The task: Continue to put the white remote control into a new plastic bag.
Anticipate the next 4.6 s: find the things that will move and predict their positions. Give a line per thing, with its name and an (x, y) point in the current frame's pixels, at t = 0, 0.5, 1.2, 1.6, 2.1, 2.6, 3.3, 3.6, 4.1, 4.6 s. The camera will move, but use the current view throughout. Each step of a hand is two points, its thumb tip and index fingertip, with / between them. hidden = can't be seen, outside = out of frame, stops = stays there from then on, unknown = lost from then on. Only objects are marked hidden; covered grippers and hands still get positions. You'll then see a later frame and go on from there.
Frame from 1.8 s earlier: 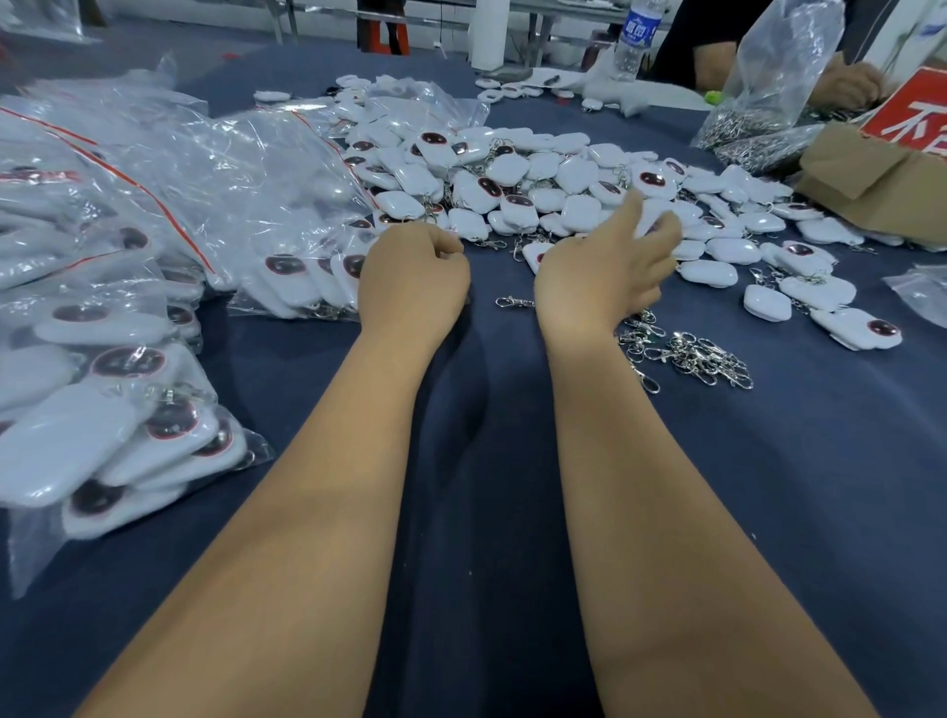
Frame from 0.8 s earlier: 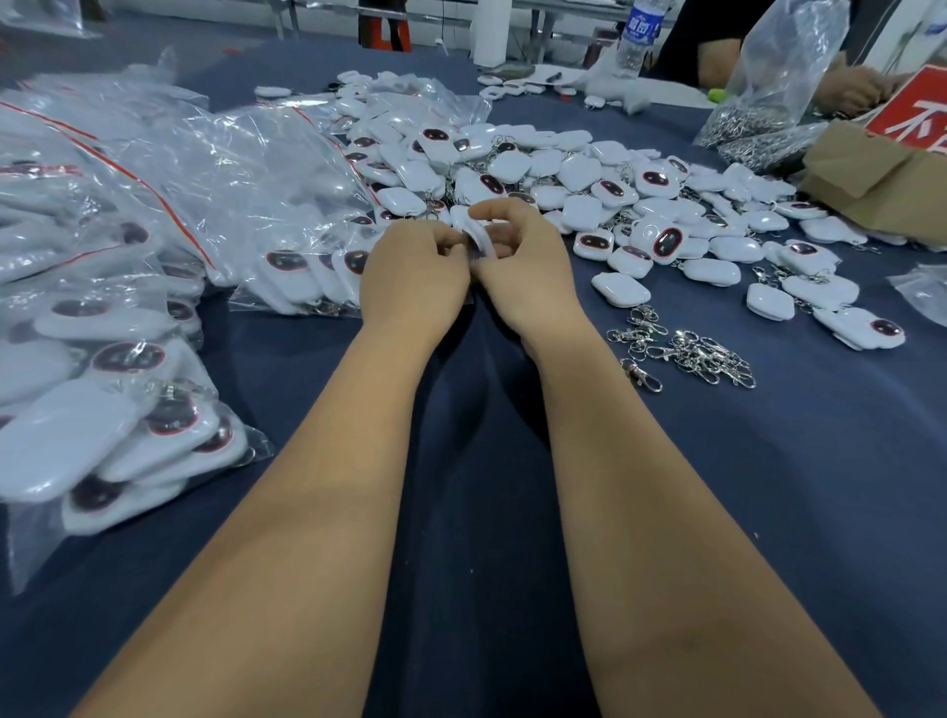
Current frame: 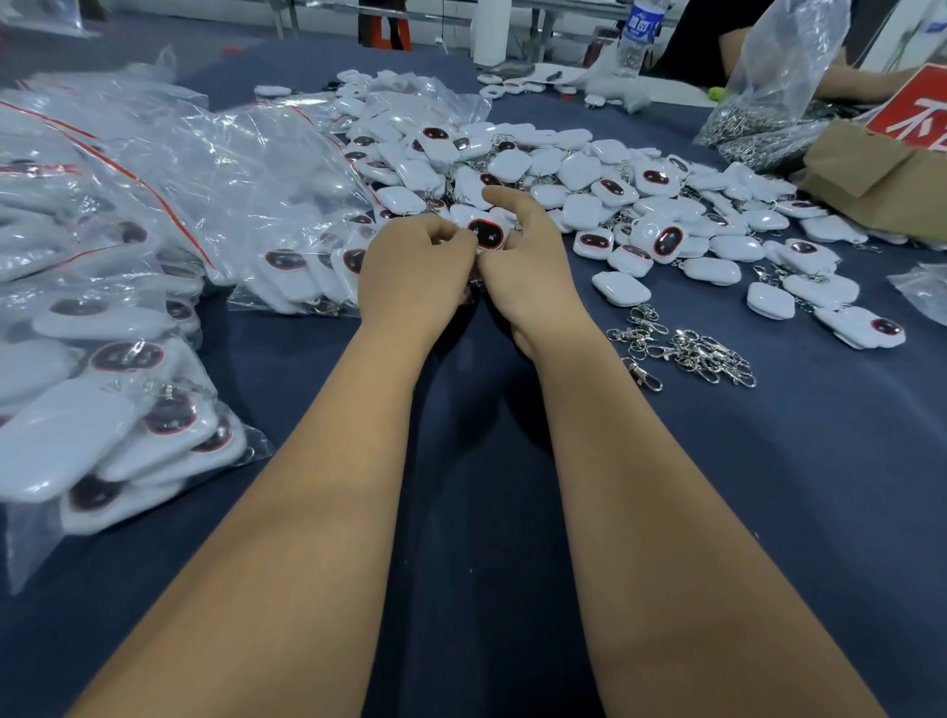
white keychain remote: (482, 232) (473, 234) (472, 233) (527, 202) hidden hidden hidden hidden hidden hidden
white keychain remote: hidden hidden hidden hidden hidden hidden (491, 248) (494, 235) (475, 205) (472, 205)
left hand: (467, 237)/(481, 253) (466, 230)/(473, 227) (466, 230)/(468, 223) (423, 253)/(423, 271) (435, 188)/(451, 198) (419, 260)/(426, 232) (446, 258)/(483, 255) (455, 242)/(451, 269) (477, 227)/(467, 269) (473, 226)/(467, 262)
right hand: (470, 262)/(479, 196) (491, 241)/(473, 218) (490, 258)/(467, 217) (526, 221)/(540, 204) (453, 241)/(436, 253) (549, 263)/(566, 244) (519, 208)/(516, 250) (495, 221)/(501, 208) (501, 240)/(489, 195) (487, 219)/(477, 186)

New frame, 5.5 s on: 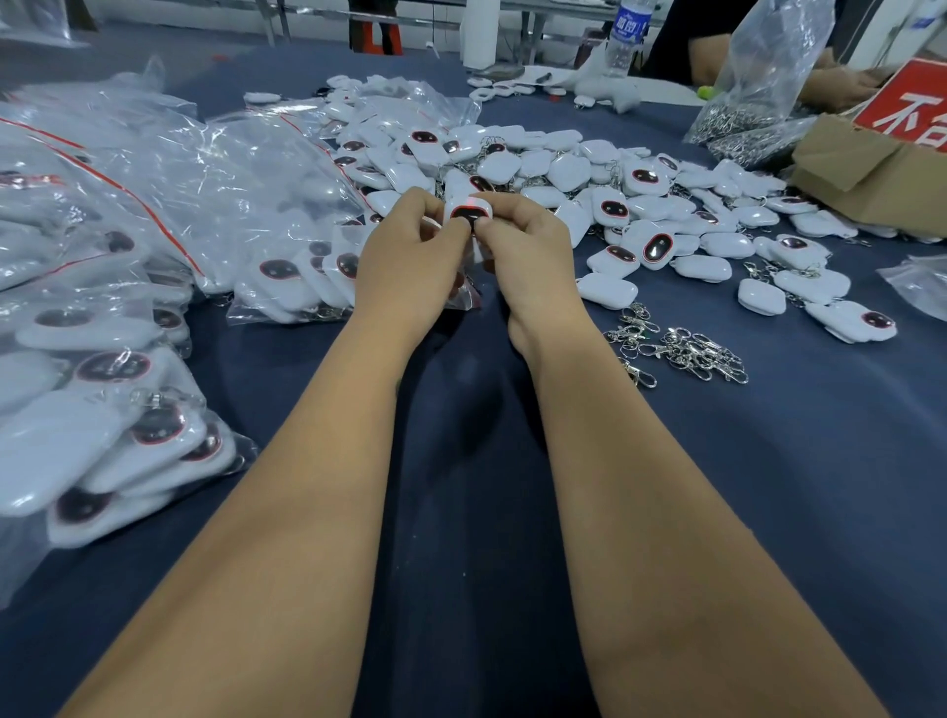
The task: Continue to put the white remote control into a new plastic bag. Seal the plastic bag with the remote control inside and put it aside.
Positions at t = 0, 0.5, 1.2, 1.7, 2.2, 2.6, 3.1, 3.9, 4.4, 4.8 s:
clear zip bag of white remotes: (314, 278) (311, 281) (294, 280) (463, 257) (467, 309) (468, 310) (465, 308) (461, 309) (463, 313) (454, 293)
white keychain remote: (468, 216) (503, 206) (505, 224) (506, 238) (494, 271) (494, 275) (491, 276) (487, 277) hidden hidden
left hand: (464, 216)/(459, 228) (467, 238)/(453, 205) (408, 187)/(410, 163) (413, 186)/(420, 196) (419, 194)/(450, 183) (408, 203)/(421, 208) (415, 206)/(416, 219) (423, 211)/(430, 223) (456, 230)/(461, 229) (379, 183)/(411, 204)
right hand: (479, 233)/(462, 206) (509, 215)/(513, 195) (425, 251)/(406, 247) (506, 196)/(532, 159) (488, 215)/(478, 227) (515, 212)/(494, 227) (527, 210)/(522, 235) (474, 223)/(474, 232) (467, 231)/(467, 232) (446, 243)/(444, 252)

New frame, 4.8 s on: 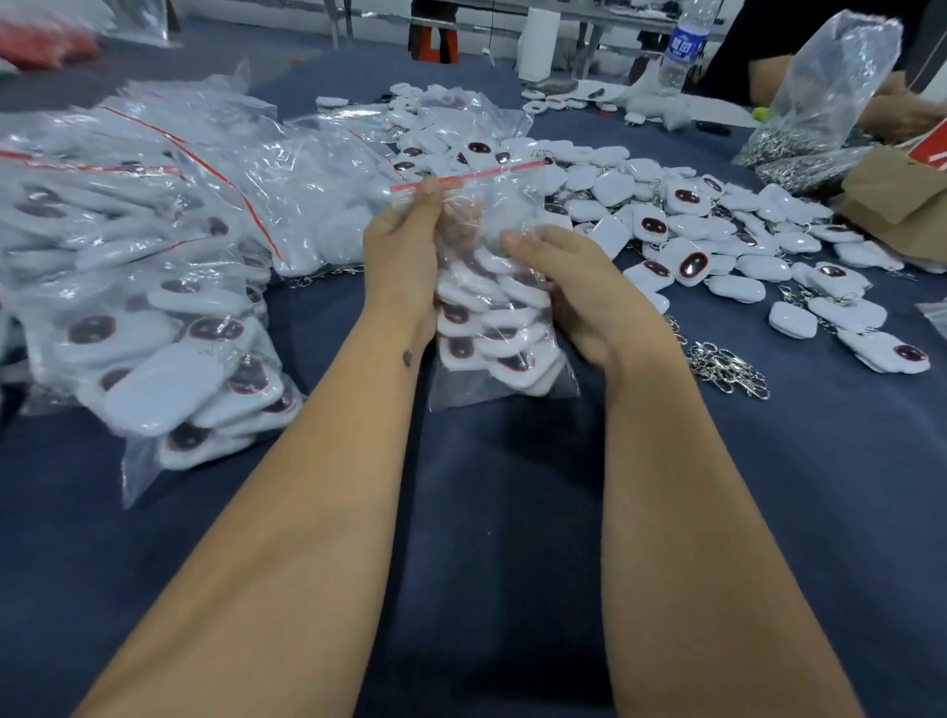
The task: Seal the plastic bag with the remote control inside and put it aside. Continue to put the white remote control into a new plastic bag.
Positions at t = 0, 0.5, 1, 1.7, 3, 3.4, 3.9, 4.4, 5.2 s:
clear zip bag of white remotes: (491, 293) (407, 188) (46, 126) (187, 122) stops
clear zip bag with red seal: hidden hidden (312, 188) (473, 274) (394, 272) (454, 260) (409, 236) (416, 245) (418, 228)
white keychain remote: hidden hidden hidden hidden hidden hidden hidden (538, 265) (482, 245)
bunch of white keychain remotes: (669, 261) (669, 261) (669, 261) (669, 261) (669, 261) (669, 261) (661, 242) (579, 259) (613, 272)
left hand: (436, 190)/(463, 209) (380, 144)/(371, 135) (159, 76)/(186, 57) (415, 305)/(469, 320) (506, 249)/(496, 254) (419, 228)/(439, 211) (438, 257)/(459, 259) (443, 249)/(453, 260) (446, 265)/(460, 274)
right hand: (492, 246)/(489, 255) (371, 158)/(406, 168) (346, 260)/(331, 255) (512, 247)/(518, 226) (517, 285)/(521, 227) (518, 277)/(512, 231) (657, 206)/(701, 187) (543, 261)/(544, 214) (481, 272)/(482, 237)

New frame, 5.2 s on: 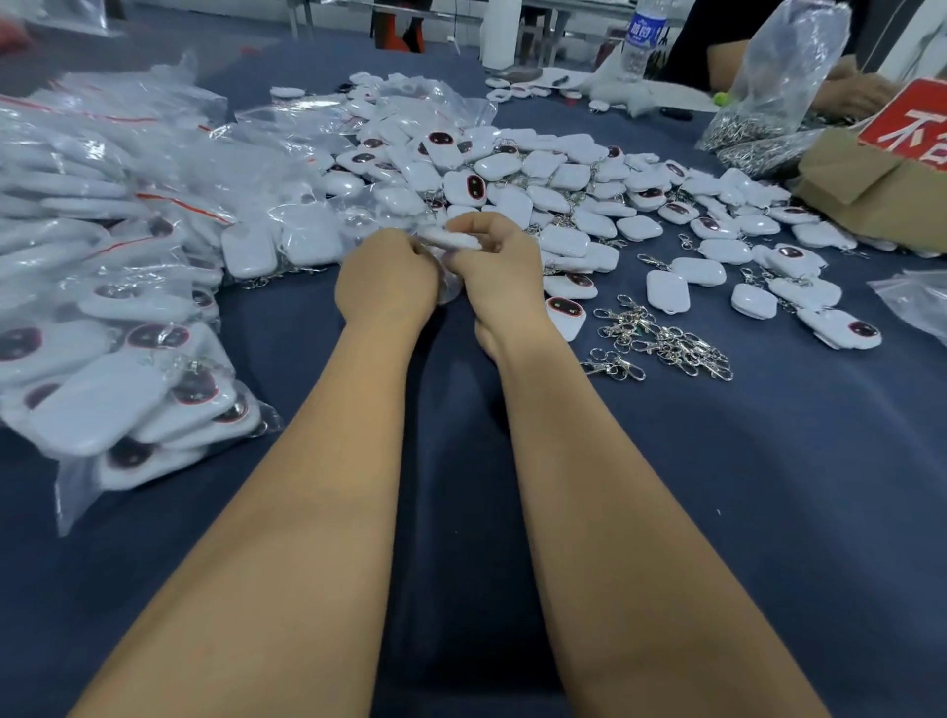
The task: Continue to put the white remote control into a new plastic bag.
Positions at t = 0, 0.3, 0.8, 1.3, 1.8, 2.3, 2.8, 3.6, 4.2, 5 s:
clear zip bag with red seal: (382, 222) (387, 222) (390, 216) (385, 221) (383, 224) (384, 222) (384, 221) (385, 221) (399, 210) (389, 195)
white keychain remote: (447, 238) (461, 246) (470, 235) (453, 249) (457, 253) (463, 254) (457, 252) (457, 253) (456, 257) (402, 204)
left hand: (412, 260)/(427, 268) (410, 250)/(413, 274) (456, 248)/(452, 266) (452, 257)/(442, 288) (455, 270)/(446, 289) (452, 257)/(456, 280) (448, 248)/(452, 261) (447, 251)/(460, 258) (414, 242)/(396, 197) (385, 214)/(378, 192)
right hand: (448, 266)/(446, 229) (488, 273)/(456, 229) (468, 250)/(482, 220) (460, 256)/(460, 221) (467, 265)/(464, 227) (471, 266)/(470, 227) (461, 261)/(462, 231) (464, 266)/(455, 233) (462, 246)/(476, 230) (511, 287)/(508, 279)

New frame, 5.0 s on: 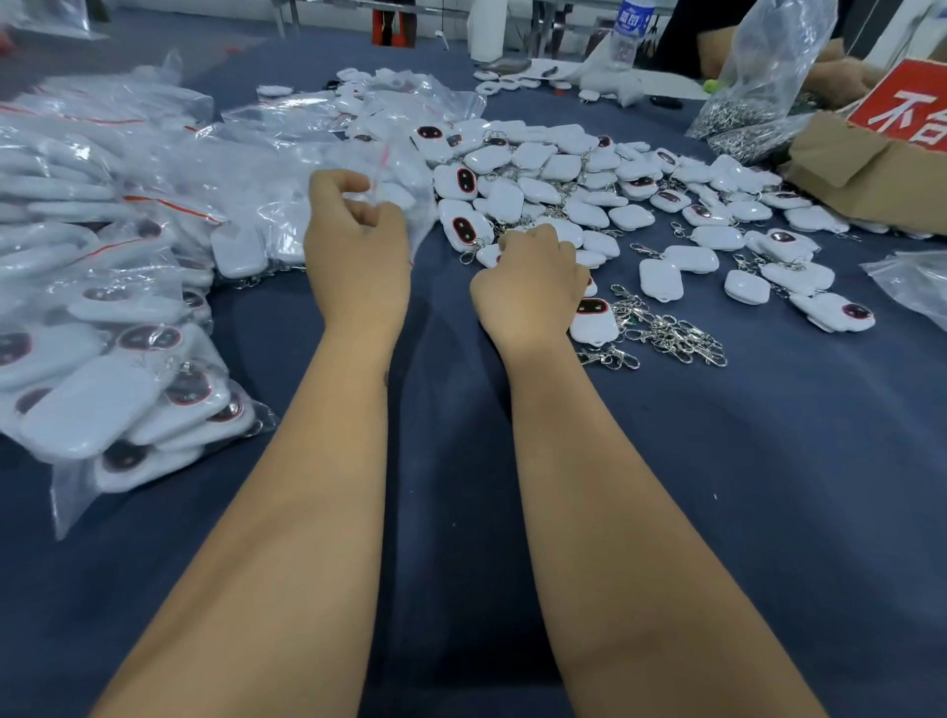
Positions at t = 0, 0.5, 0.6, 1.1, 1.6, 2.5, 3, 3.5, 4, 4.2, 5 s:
clear zip bag with red seal: (377, 189) (379, 215) (378, 209) (370, 217) (365, 216) (363, 218) (364, 217) (364, 218) (362, 222) (362, 223) (353, 252)
white keychain remote: (491, 256) (488, 244) (476, 231) (464, 219) (454, 232) (459, 227) (460, 227) (457, 226) (492, 203) (462, 206) hidden
left hand: (374, 209)/(366, 187) (407, 260)/(432, 252) (410, 248)/(424, 225) (432, 256)/(452, 239) (432, 241)/(450, 261) (454, 228)/(465, 227) (450, 225)/(461, 232) (448, 226)/(455, 235) (437, 257)/(441, 270) (425, 246)/(439, 269) (475, 219)/(465, 225)
right hand: (503, 279)/(500, 271) (489, 274)/(494, 209) (472, 262)/(493, 208) (469, 214)/(467, 202) (452, 258)/(450, 227) (462, 243)/(452, 221) (462, 243)/(451, 222) (458, 245)/(447, 221) (490, 206)/(502, 193) (465, 213)/(477, 200) (468, 244)/(459, 250)

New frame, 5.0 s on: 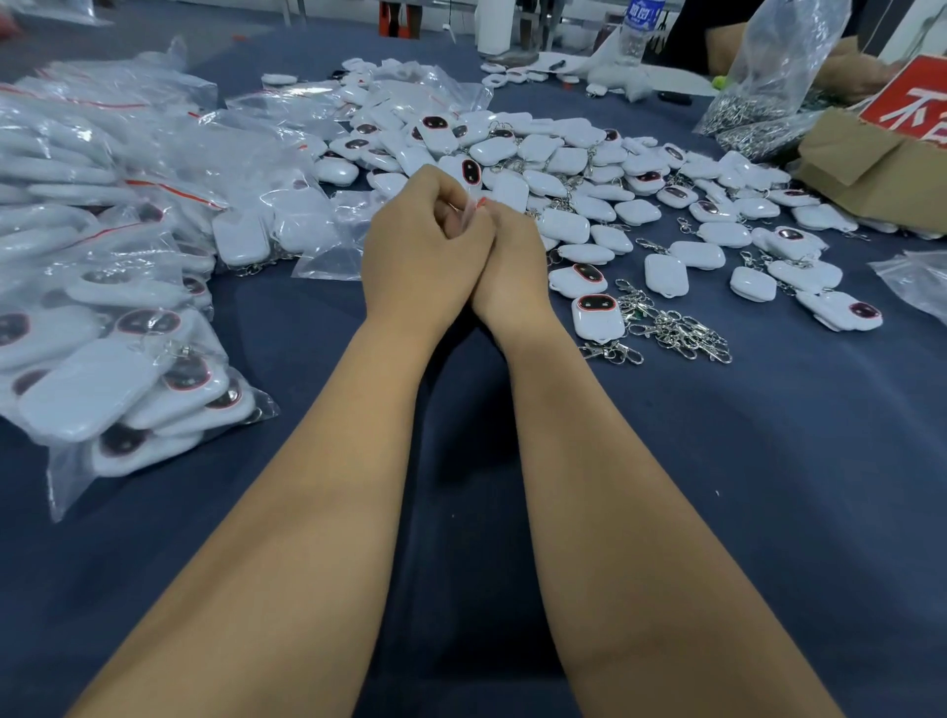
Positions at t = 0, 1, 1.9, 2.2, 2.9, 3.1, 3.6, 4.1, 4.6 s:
clear zip bag with red seal: (355, 240) (328, 236) (336, 238) stops
white keychain remote: hidden (507, 242) (475, 213) (473, 206) (462, 221) stops
left hand: (480, 208)/(470, 214) (409, 226)/(410, 202) (431, 239)/(449, 255) (438, 228)/(455, 248) (453, 225)/(461, 250) (451, 229)/(458, 250) (453, 225)/(462, 242) stops
right hand: (472, 235)/(463, 240) (507, 263)/(517, 232) (469, 226)/(475, 209) (466, 230)/(450, 224) (460, 249)/(459, 245) (466, 234)/(466, 234) (469, 233)/(456, 227) (467, 243)/(469, 235) (465, 240)/(461, 232)

